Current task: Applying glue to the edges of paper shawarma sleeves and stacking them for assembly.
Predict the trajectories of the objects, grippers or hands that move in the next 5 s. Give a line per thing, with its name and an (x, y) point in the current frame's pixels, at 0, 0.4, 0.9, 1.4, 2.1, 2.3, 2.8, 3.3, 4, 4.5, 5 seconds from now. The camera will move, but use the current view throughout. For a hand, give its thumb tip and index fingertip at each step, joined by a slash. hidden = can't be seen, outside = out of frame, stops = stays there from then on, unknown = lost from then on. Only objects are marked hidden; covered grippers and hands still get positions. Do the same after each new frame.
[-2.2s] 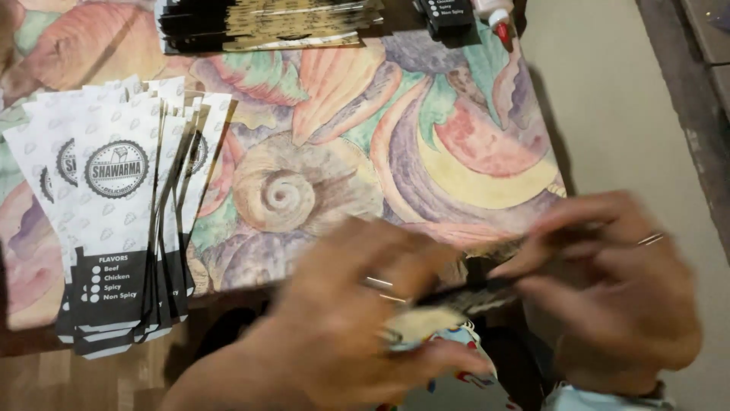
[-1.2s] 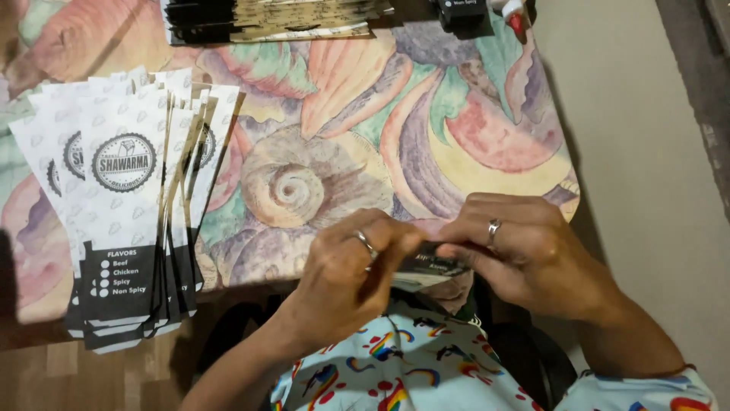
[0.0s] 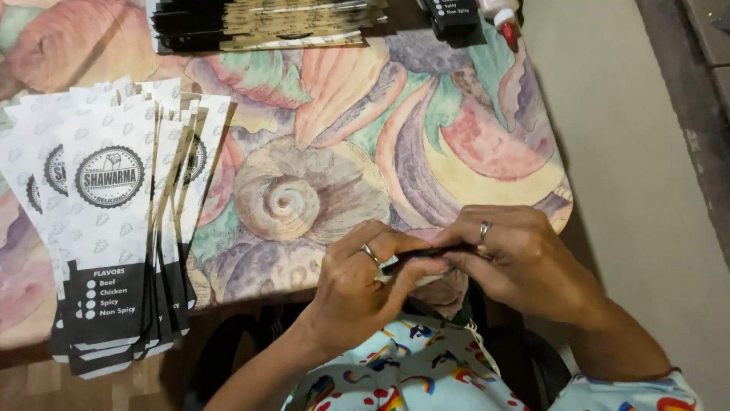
white and black shawarma sleeve: (416, 260) (416, 266) (399, 265) (433, 236) (347, 208) (490, 50) outside (439, 13) stops
white and black shawarma sleeve: (109, 213) (109, 213) (109, 213) (109, 213) (109, 213) (109, 213) (109, 213) (117, 190) (162, 170) (260, 121) (410, 138)
left hand: (438, 264)/(426, 246) (424, 253)/(411, 252) (412, 247)/(401, 243) (396, 255)/(388, 242) (266, 224)/(272, 208) (133, 224)/(81, 228) (172, 249)/(79, 251) (154, 260)/(142, 231) (172, 249)/(103, 227) (300, 221)/(246, 165) (410, 236)/(356, 167)
right hand: (438, 256)/(434, 244) (456, 248)/(436, 245) (463, 257)/(461, 215) (504, 198)/(522, 185) (453, 194)/(452, 178) (525, 91)/(547, 83) outside (448, 24)/outside (446, 164)/(449, 140) (430, 166)/(433, 147) (394, 180)/(420, 142)

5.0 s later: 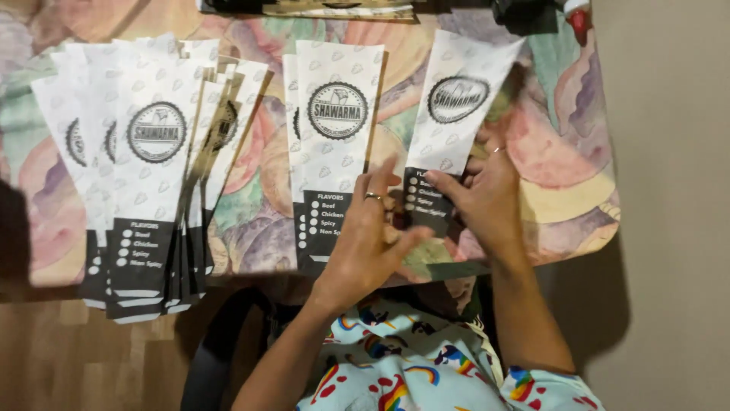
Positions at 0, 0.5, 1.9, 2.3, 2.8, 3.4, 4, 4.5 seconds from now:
white and black shawarma sleeve: (449, 131) (464, 149) (478, 140) (474, 141) (478, 142) (469, 142) (453, 143) (454, 147)
left hand: (434, 237)/(386, 156) (440, 251)/(434, 256) (473, 242)/(467, 242) (455, 242)/(460, 241) (454, 245)/(462, 246) (452, 241)/(460, 247) (453, 243)/(446, 235) (368, 198)/(307, 164)
right hand: (425, 173)/(459, 135) (463, 205)/(506, 142) (482, 242)/(488, 243) (486, 244)/(488, 239) (506, 233)/(500, 210) (453, 206)/(496, 173) (451, 199)/(503, 158) (442, 205)/(487, 167)

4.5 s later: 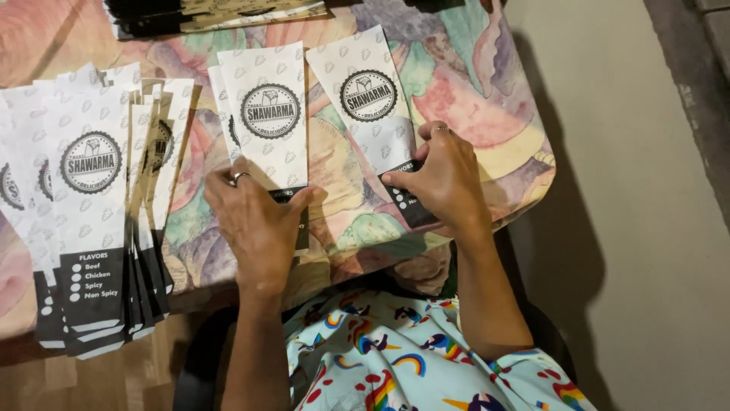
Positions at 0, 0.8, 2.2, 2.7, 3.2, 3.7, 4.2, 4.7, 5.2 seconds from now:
white and black shawarma sleeve: (381, 126) (376, 125) (512, 97) stops
white and black shawarma sleeve: (273, 145) (272, 145) (338, 132) (401, 123) stops
left hand: (312, 189)/(246, 167) (298, 188)/(242, 169) (353, 165)/(345, 142) (408, 163)/(400, 127) (421, 175)/(411, 170) (439, 223)/(435, 220) (417, 221)/(425, 220) (427, 228)/(428, 206) (436, 219)/(433, 212)
right hand: (385, 183)/(421, 140) (386, 175)/(409, 124) (525, 108)/(537, 94) (525, 118)/(530, 116) (445, 220)/(445, 219) (444, 218)/(445, 218) (441, 211)/(448, 208) (470, 199)/(460, 189) (451, 195)/(459, 183)

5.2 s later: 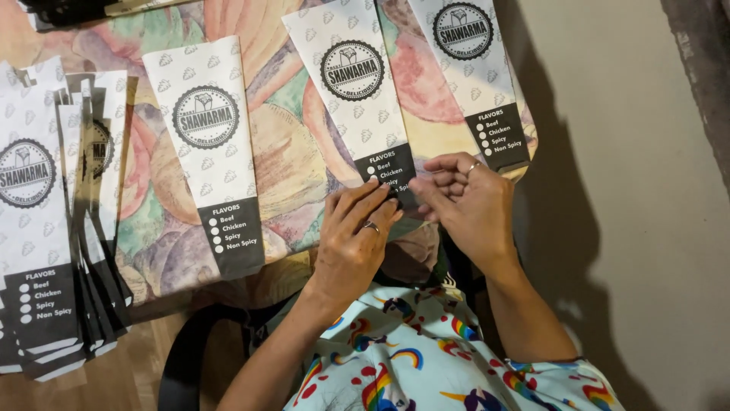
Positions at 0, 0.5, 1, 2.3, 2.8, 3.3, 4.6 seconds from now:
white and black shawarma sleeve: (362, 105) (393, 98) (427, 80) stops
white and black shawarma sleeve: (213, 153) (213, 153) (217, 155) (359, 99) (351, 100) (348, 102) (346, 108)
left hand: (400, 212)/(397, 205) (291, 195)/(270, 187) (265, 193)/(179, 175) (372, 181)/(368, 166) (374, 223)/(369, 215) (378, 218)/(372, 205) (373, 211)/(367, 213)
right hand: (418, 183)/(426, 169) (470, 165)/(486, 158) (481, 165)/(491, 166) (386, 161)/(378, 138) (384, 147)/(389, 128) (384, 212)/(381, 204) (384, 206)/(391, 207)

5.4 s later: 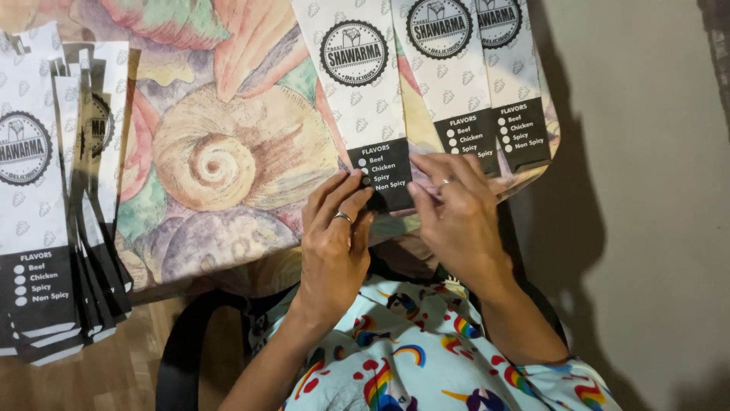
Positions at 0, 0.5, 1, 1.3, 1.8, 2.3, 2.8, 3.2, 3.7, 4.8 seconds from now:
white and black shawarma sleeve: (363, 94) (369, 83) (398, 76) stops
white and black shawarma sleeve: (25, 192) (25, 192) (25, 192) (25, 192) (25, 192) (25, 192) (38, 179) (45, 162) (95, 168) (336, 101)
left hand: (371, 209)/(372, 191) (366, 213)/(387, 189) (389, 197)/(409, 172) (413, 189)/(416, 167) (421, 191)/(420, 172) (227, 169)/(188, 158) (63, 213)/(47, 220) (31, 211)/(47, 203) (125, 195)/(57, 214) (316, 108)/(294, 115)
right hand: (414, 182)/(410, 159) (396, 176)/(411, 133) (433, 148)/(451, 127) (485, 145)/(490, 135) (466, 179)/(470, 164) (469, 178)/(466, 167) (469, 179)/(476, 165) (439, 190)/(442, 178) (279, 239)/(272, 226) (368, 167)/(386, 161)

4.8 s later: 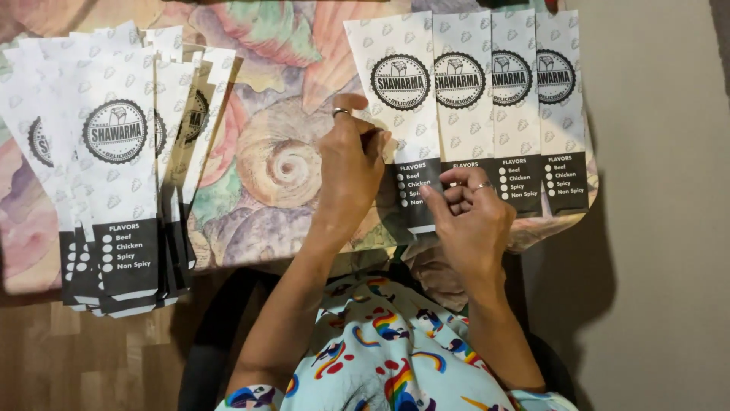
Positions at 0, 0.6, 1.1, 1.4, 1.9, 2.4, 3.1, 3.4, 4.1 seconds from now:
white and black shawarma sleeve: (120, 171) (120, 171) (120, 171) (120, 171) (120, 171) (120, 171) (120, 171) (120, 171) (121, 150)
left hand: (393, 127)/(373, 130) (418, 224)/(417, 226) (419, 222)/(419, 224) (422, 223)/(420, 225) (420, 215)/(413, 222) (417, 217)/(414, 220) (398, 226)/(410, 223) (210, 175)/(178, 171) (124, 183)/(96, 182)
right hand: (426, 185)/(444, 182) (439, 180)/(443, 186) (435, 222)/(433, 222) (438, 221)/(437, 223) (436, 213)/(442, 219) stops

